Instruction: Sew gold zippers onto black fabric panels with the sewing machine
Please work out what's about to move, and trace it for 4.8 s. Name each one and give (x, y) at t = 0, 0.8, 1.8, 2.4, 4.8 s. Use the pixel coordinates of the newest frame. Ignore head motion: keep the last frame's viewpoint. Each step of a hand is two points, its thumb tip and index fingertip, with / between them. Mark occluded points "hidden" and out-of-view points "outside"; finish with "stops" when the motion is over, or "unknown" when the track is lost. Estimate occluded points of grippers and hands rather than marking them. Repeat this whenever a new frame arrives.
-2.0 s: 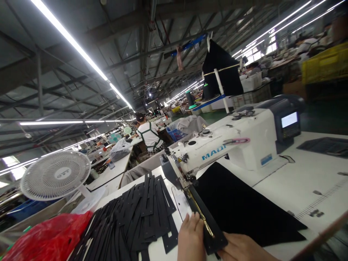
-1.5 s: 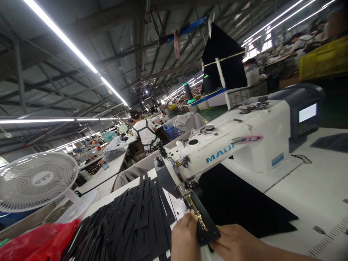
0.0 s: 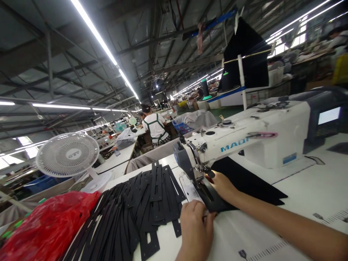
black fabric panel with gold zipper: (235, 185) (230, 179) (227, 172) (225, 171) hidden
left hand: (207, 215)/(209, 211) (204, 206)/(212, 199) (201, 191)/(205, 195) (200, 191)/(203, 195) unknown

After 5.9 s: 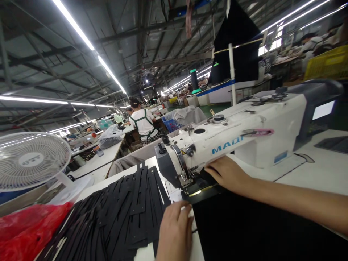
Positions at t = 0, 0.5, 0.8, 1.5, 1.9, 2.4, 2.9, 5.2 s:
black fabric panel with gold zipper: (245, 221) (249, 216) (249, 214) (251, 231) (249, 226) (241, 203) (240, 207) (244, 212)
left hand: (190, 217)/(194, 207) (183, 200)/(190, 201) (186, 202)/(192, 200) (188, 200)/(192, 197) (188, 196)/(191, 199) (182, 196)/(189, 198) (204, 234)/(214, 219) (194, 224)/(202, 202)
right hand: (208, 185)/(209, 188) (198, 206)/(197, 208) (196, 201)/(195, 205) (197, 194)/(197, 200) (196, 192)/(195, 198) (194, 193)/(189, 198) (253, 236)/(237, 229) unknown

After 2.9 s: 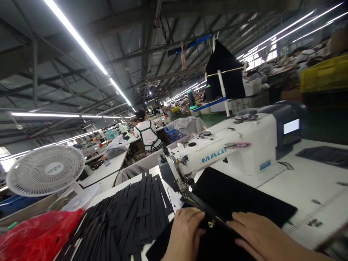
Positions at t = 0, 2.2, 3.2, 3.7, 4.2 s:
black fabric panel with gold zipper: (228, 207) (232, 211) (239, 223) (238, 223) (240, 226)
left hand: (199, 230)/(206, 215) (192, 223)/(198, 203) (193, 225)/(199, 209) (190, 220)/(197, 209) (190, 220)/(196, 215)

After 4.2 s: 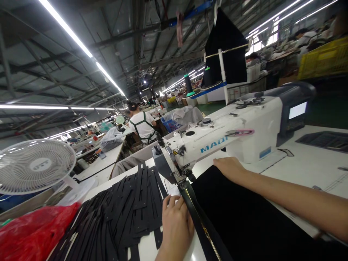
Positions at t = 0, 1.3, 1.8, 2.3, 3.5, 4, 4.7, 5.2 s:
black fabric panel with gold zipper: (239, 217) (234, 206) (230, 199) (235, 204) (221, 188) (221, 186) (218, 187) (213, 179)
left hand: (187, 213)/(193, 207) (186, 212)/(194, 199) (185, 213)/(194, 200) (190, 230)/(200, 212) (182, 203)/(190, 198) (185, 217)/(192, 203) (185, 216)/(195, 208) (180, 210)/(189, 200)

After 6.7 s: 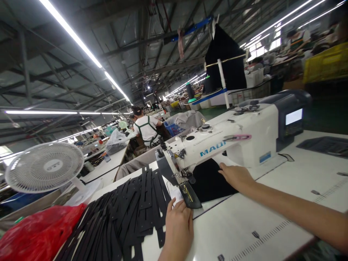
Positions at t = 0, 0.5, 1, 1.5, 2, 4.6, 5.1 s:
black fabric panel with gold zipper: (209, 183) (211, 180) (209, 176) (209, 175) (209, 175) (222, 194) (218, 199)
left hand: (187, 212)/(195, 214) (185, 210)/(194, 208) (184, 198)/(189, 198) (184, 198)/(188, 198) (183, 199)/(187, 198) (206, 226)/(209, 225) (228, 217)/(227, 206)
right hand: (221, 170)/(221, 169) (198, 207)/(190, 205) (189, 197)/(183, 198) (191, 194)/(187, 201) (190, 193)/(186, 200) unknown

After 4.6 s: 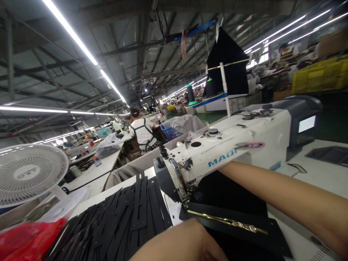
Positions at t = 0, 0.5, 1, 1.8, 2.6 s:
black fabric panel with gold zipper: (234, 214) (228, 219) (243, 238) (253, 245) (242, 241)
left hand: outside/(221, 258) (242, 245)/(241, 230) (196, 238)/(195, 221) (187, 217)/(192, 215) (186, 217)/(192, 218)

